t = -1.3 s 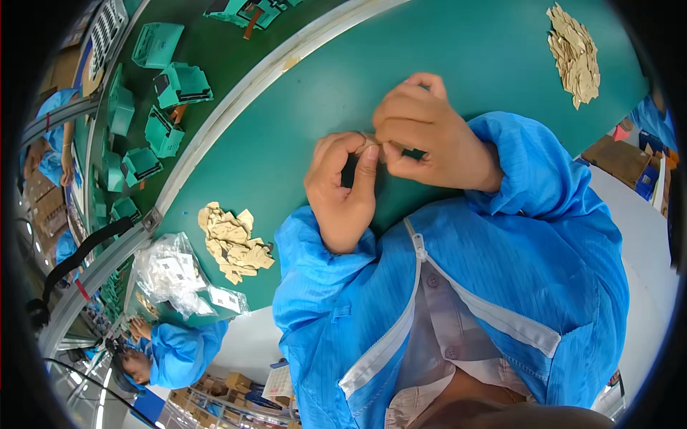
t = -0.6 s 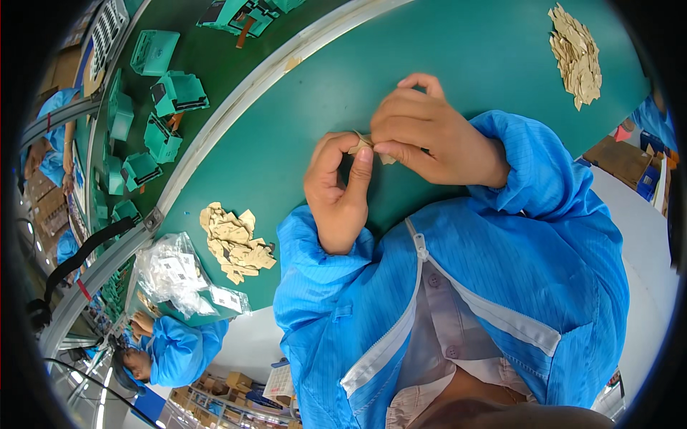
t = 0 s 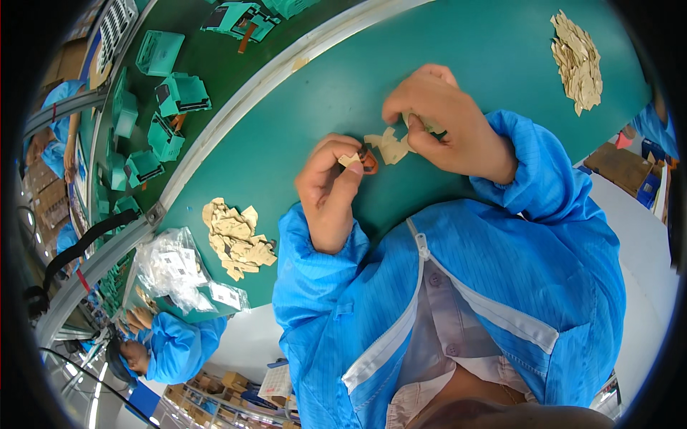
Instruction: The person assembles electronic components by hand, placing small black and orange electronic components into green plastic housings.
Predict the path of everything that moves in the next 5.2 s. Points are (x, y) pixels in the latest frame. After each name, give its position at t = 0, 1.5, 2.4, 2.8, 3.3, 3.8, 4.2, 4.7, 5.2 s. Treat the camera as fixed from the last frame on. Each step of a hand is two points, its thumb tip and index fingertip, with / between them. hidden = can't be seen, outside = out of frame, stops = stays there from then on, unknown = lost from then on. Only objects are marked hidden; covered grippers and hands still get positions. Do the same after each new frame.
black and orange flexible circuit sticker: (364, 161) (370, 138) (374, 139) (383, 131) (379, 154) (362, 205) (382, 214) (395, 215) (418, 223)
left hand: (356, 167)/(364, 157) (375, 152)/(366, 140) (377, 152)/(374, 143) (371, 150)/(367, 137) (367, 149)/(356, 123) (372, 185)/(378, 128) (399, 200)/(375, 102) (410, 202)/(378, 98) (430, 183)/(399, 99)
right hand: (404, 127)/(398, 119) (385, 143)/(378, 133) (388, 142)/(384, 136) (410, 109)/(411, 100) (437, 98)/(419, 97) (415, 133)/(404, 136) (413, 143)/(409, 146) (417, 179)/(415, 171) (421, 219)/(418, 214)

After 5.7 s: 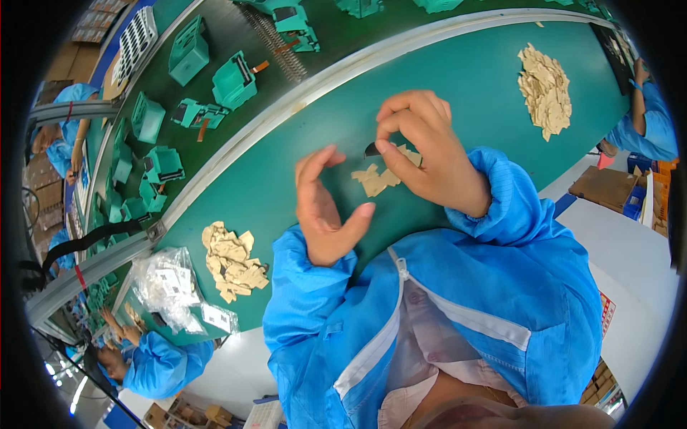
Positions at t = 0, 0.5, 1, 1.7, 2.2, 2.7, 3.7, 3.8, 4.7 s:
black and orange flexible circuit sticker: (374, 149) (416, 66) (390, 84) (354, 112) (376, 169) (387, 167) (392, 163) stops
green plastic housing with orange ribbon: hidden hidden outside (348, 195) (351, 191) (356, 189) hidden hidden (365, 183)
left hand: (374, 199)/(335, 146) (352, 187)/(319, 150) (344, 176)/(319, 146) (350, 192)/(336, 155) (363, 186)/(351, 160) (374, 185)/(358, 160) unknown
right hand: (385, 146)/(384, 138) (427, 59)/(430, 57) outside (375, 136)/(364, 99) (376, 167)/(387, 160) (386, 169)/(395, 162) (390, 164)/(401, 157) (389, 164)/(401, 157) (395, 163)/(407, 154)

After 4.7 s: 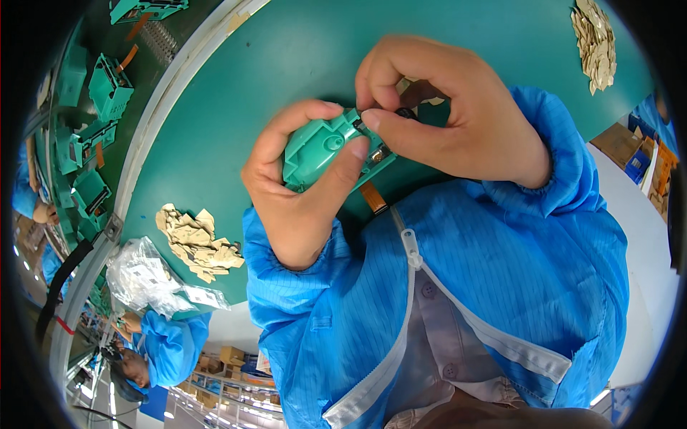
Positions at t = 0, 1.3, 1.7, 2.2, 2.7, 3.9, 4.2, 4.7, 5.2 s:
black and orange flexible circuit sticker: (386, 117) (384, 191) (393, 192) (402, 192) (404, 176) (409, 155) (394, 159) hidden hidden
green plastic housing with orange ribbon: (336, 151) (359, 177) (366, 178) (372, 177) (380, 166) (388, 151) (399, 156) hidden hidden
left hand: (360, 143)/(337, 112) (358, 202)/(323, 172) (363, 203)/(331, 169) (370, 203)/(338, 170) (383, 196)/(345, 160) (365, 187)/(337, 149) (358, 190)/(330, 158) (330, 139)/(300, 43) (344, 99)/(352, 54)
right hand: (383, 117)/(406, 108) (385, 176)/(400, 165) (397, 174)/(410, 166) (408, 173)/(422, 164) (420, 157)/(424, 151) (429, 132)/(412, 74) (421, 93)/(415, 150) unknown

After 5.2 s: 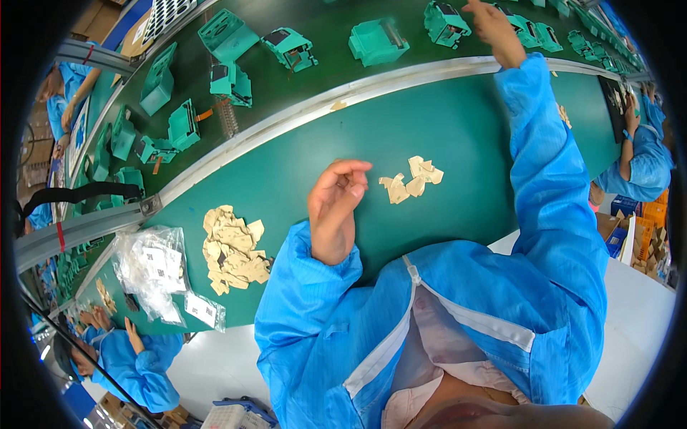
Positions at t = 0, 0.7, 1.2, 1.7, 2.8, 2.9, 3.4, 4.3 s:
black and orange flexible circuit sticker: hidden hidden hidden (182, 264) (366, 161) (366, 161) (354, 159) (346, 177)
left hand: (358, 191)/(366, 165) (209, 259)/(205, 254) (217, 249)/(209, 239) (191, 246)/(187, 247) (366, 177)/(366, 162) (365, 178)/(367, 164) (356, 168)/(355, 159) (336, 178)/(341, 173)
right hand: outside/(467, 15) (397, 157)/(395, 167) (388, 155)/(386, 165) (381, 157)/(380, 167) (379, 156)/(376, 149) (379, 157)/(376, 151) (373, 166)/(375, 157) (384, 164)/(389, 157)

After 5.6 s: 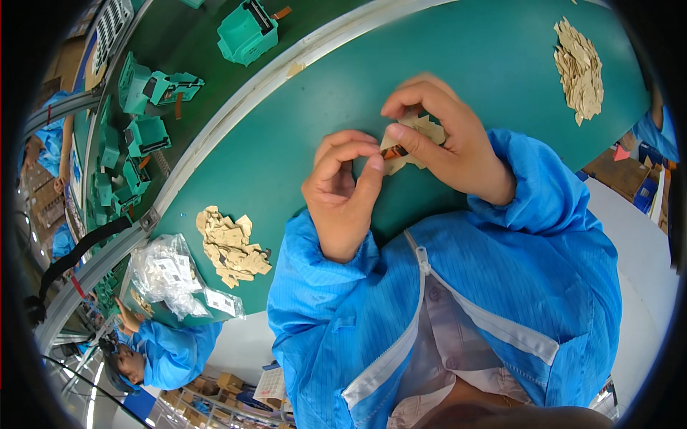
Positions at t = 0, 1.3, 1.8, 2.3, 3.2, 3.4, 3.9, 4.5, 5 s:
black and orange flexible circuit sticker: (393, 152) (386, 142) (389, 143) (369, 140) (388, 144) (401, 132) (405, 138) (412, 128) (451, 34)
left hand: (379, 159)/(375, 146) (381, 156)/(380, 142) (382, 155)/(382, 140) (351, 155)/(351, 143) (403, 153)/(441, 174) (427, 160)/(445, 174) (398, 146)/(391, 135) (409, 147)/(404, 123) (403, 140)/(366, 96)
right hand: (394, 131)/(389, 111) (400, 148)/(393, 136) (403, 143)/(403, 137) (422, 119)/(426, 114) (404, 146)/(406, 140) (415, 127)/(418, 122) (424, 116)/(421, 101) (424, 135)/(432, 124) unknown

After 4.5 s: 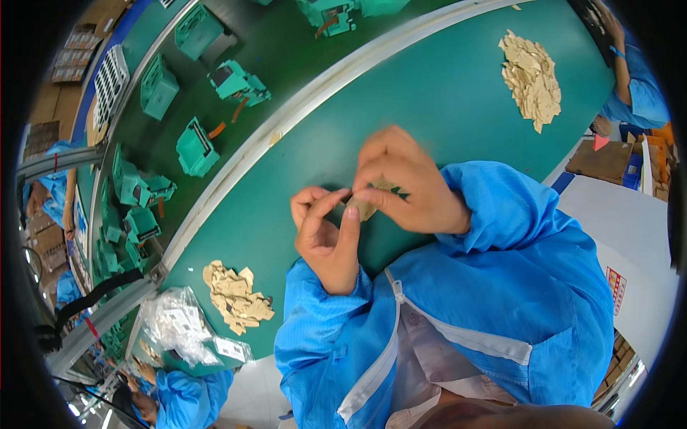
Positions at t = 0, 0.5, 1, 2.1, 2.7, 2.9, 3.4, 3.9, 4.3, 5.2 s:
black and orange flexible circuit sticker: (349, 196) (363, 105) (379, 9) (370, 170) (378, 169) (378, 169) (378, 166) (375, 165) (368, 178) (379, 205)
green plastic housing with orange ribbon: hidden outside (386, 101) (346, 201) (347, 199) (347, 200) (346, 198) (346, 195) (346, 198) (364, 202)
left hand: (352, 211)/(342, 192) (351, 203)/(312, 170) (356, 201)/(313, 169) (356, 195)/(343, 172) (367, 192)/(346, 168) (364, 189)/(347, 168) (361, 184)/(347, 166) (362, 187)/(347, 168) (356, 196)/(344, 175) (358, 218)/(347, 190)
right hand: (359, 201)/(362, 191) outside (415, 79)/(392, 22) (366, 173)/(375, 165) (371, 170)/(381, 164) (371, 172)/(381, 165) (370, 169)/(380, 161) (369, 169)/(379, 159) (369, 177)/(373, 170) (382, 189)/(390, 188)

